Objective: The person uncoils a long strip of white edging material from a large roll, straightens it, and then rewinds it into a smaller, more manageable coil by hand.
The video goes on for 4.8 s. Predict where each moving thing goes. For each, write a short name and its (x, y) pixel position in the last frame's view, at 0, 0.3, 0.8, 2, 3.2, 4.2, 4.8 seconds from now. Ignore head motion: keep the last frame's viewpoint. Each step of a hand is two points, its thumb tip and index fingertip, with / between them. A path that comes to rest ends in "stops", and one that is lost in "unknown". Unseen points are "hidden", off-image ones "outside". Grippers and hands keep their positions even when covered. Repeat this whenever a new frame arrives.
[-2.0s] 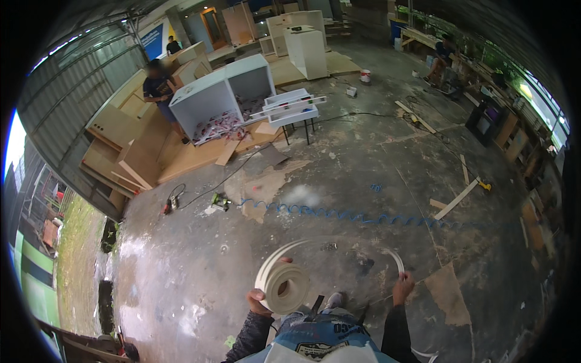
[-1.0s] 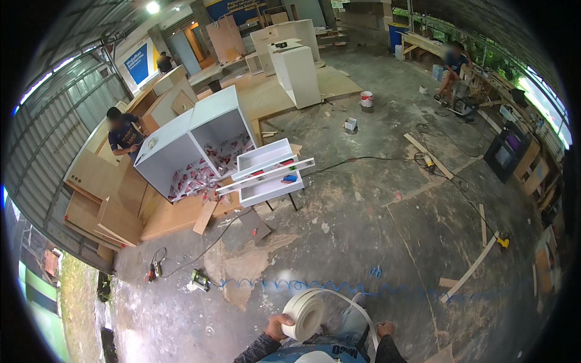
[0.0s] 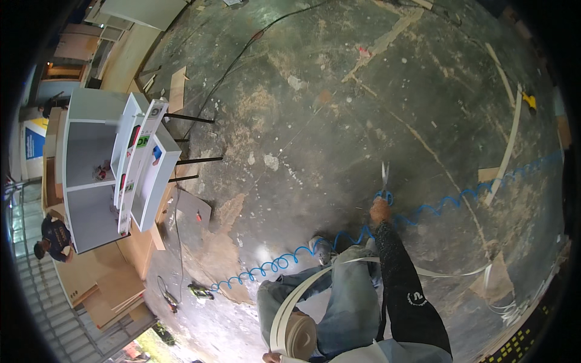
large roll of white edging: (297, 336) (302, 315) (302, 314) outside outside outside outside
blue-handled scissors: (384, 189) (384, 188) (374, 197) hidden hidden hidden hidden
long white edging strip: (427, 273) (348, 248) (347, 262) hidden outside hidden (501, 281)
left hand: (270, 346)/(280, 328) (273, 326)/(282, 308) (280, 319)/(286, 295) unknown
right hand: (375, 204)/(377, 202) (383, 201)/(390, 197) (373, 199)/(379, 201) unknown

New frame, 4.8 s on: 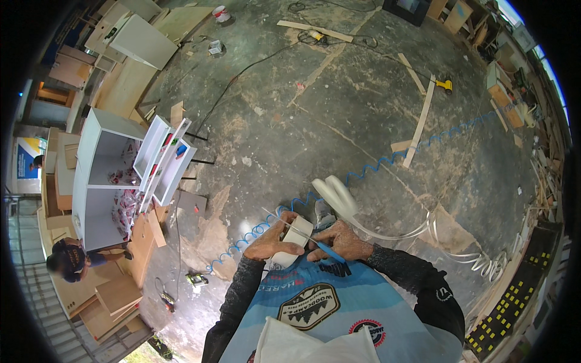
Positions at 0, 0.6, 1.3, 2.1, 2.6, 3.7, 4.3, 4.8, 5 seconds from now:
large roll of white edging: (291, 243) (230, 236) (232, 218) (177, 184) (149, 159) (151, 147) stops
blue-handled scissors: (318, 244) (386, 216) (368, 209) (297, 196) (276, 199) (233, 173) (189, 169) (159, 155) (153, 156)
left hand: (300, 253)/(298, 217) (219, 228)/(228, 219) (224, 206)/(229, 207) (187, 179)/(170, 185) (155, 152)/(140, 160) (156, 153)/(152, 155) (196, 173)/(198, 177) (156, 158)/(162, 159) (184, 166)/(187, 165)
right hand: (313, 263)/(315, 250) (379, 223)/(386, 220) (369, 207)/(369, 207) (304, 199)/(307, 195) (284, 206)/(288, 201) (238, 179)/(246, 176) (192, 177)/(195, 171) (239, 187)/(243, 186) (288, 210)/(293, 213)

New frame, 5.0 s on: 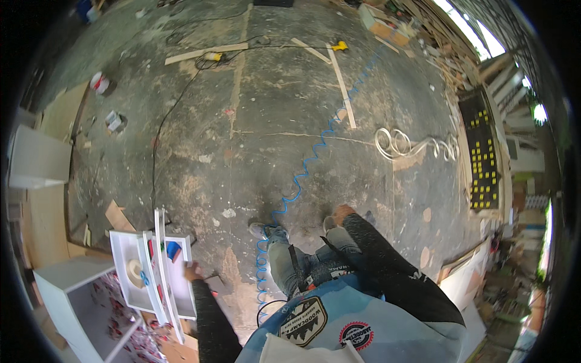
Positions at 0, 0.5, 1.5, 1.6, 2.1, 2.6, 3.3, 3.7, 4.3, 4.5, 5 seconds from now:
long white edging strip: (413, 147) (413, 147) (413, 147) (413, 147) (413, 147) (383, 153) (448, 148) (446, 148) (455, 121) (456, 131) (460, 165)
left hand: (186, 262)/(184, 260) (276, 233)/(273, 234) (392, 198)/(388, 198) (383, 199)/(379, 197) (381, 185)/(377, 175) (392, 177)/(385, 169) (450, 143)/(455, 138) (477, 140)/(474, 139) (490, 131)/(489, 132) (483, 140)/(482, 142) (483, 168)/(484, 158)
right hand: (332, 218)/(334, 217) (364, 248)/(362, 250) (363, 288)/(361, 291) (372, 277)/(370, 280) (384, 176)/(383, 178) (373, 160)/(373, 161) (451, 155)/(454, 153) (476, 159)/(480, 155) (469, 151)/(470, 150) (470, 155)/(466, 153) (486, 168)/(485, 165)

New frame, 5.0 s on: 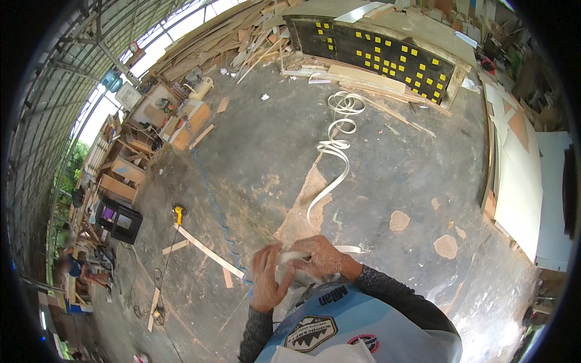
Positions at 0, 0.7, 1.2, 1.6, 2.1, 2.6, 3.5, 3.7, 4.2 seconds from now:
long white edging strip: (295, 257) (269, 239) (258, 244) (272, 242) (294, 276) (268, 255) (292, 198) (275, 214) (117, 203)
left hand: (289, 269)/(274, 249) (225, 246)/(239, 236) (246, 249)/(260, 234) (274, 248)/(281, 239) (286, 260)/(282, 255) (197, 272)/(205, 271) (221, 273)/(217, 262) (225, 259)/(224, 255) (111, 266)/(106, 265)
right hand: (293, 261)/(291, 250) (290, 260)/(295, 243) (277, 253)/(286, 243) (283, 253)/(284, 246) (292, 277)/(292, 266) (312, 247)/(314, 240) (391, 168)/(390, 158) (390, 159)/(394, 153) (338, 227)/(338, 225)

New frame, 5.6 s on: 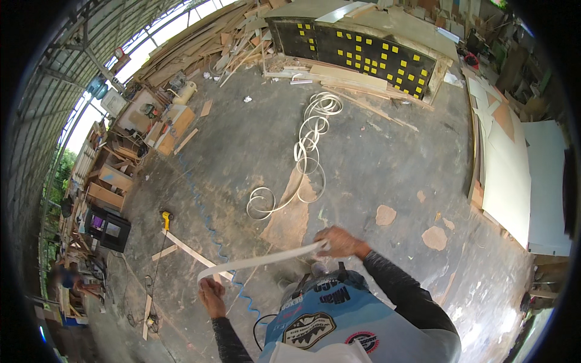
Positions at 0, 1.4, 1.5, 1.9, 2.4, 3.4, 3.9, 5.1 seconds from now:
long white edging strip: (263, 260) (301, 244) (304, 243) (308, 247) (314, 240) (299, 182) (286, 165) (318, 129)
left hand: (208, 280)/(215, 283) (296, 253)/(295, 247) (297, 253)/(295, 247) (303, 251)/(297, 241) (299, 249)/(297, 239) (281, 179)/(280, 180) (277, 163)/(275, 159) (310, 130)/(310, 120)
right hand: (318, 255)/(314, 243) (305, 239)/(300, 234) (315, 245)/(313, 231) (317, 249)/(312, 233) (320, 238)/(318, 227) (313, 182)/(312, 169) (292, 165)/(292, 151) (328, 128)/(327, 115)

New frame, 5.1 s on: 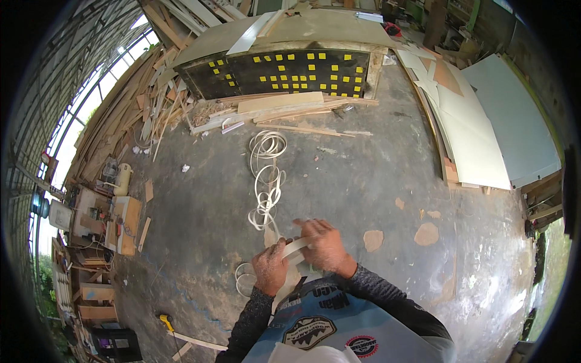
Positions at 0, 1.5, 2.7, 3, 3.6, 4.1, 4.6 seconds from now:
long white edging strip: (295, 249) (300, 123) (290, 77) (290, 80) (281, 77) (279, 69) (267, 69)
left hand: (285, 250)/(281, 239) (292, 123)/(296, 110) (281, 79)/(276, 73) (281, 83)/(280, 75) (278, 75)/(274, 78) (277, 75)/(271, 77) (269, 70)/(267, 80)
right hand: (306, 241)/(300, 228) (311, 121)/(307, 105) (299, 76)/(295, 70) (300, 76)/(297, 63) (286, 71)/(281, 67) (288, 62)/(281, 57) (280, 66)/(279, 70)

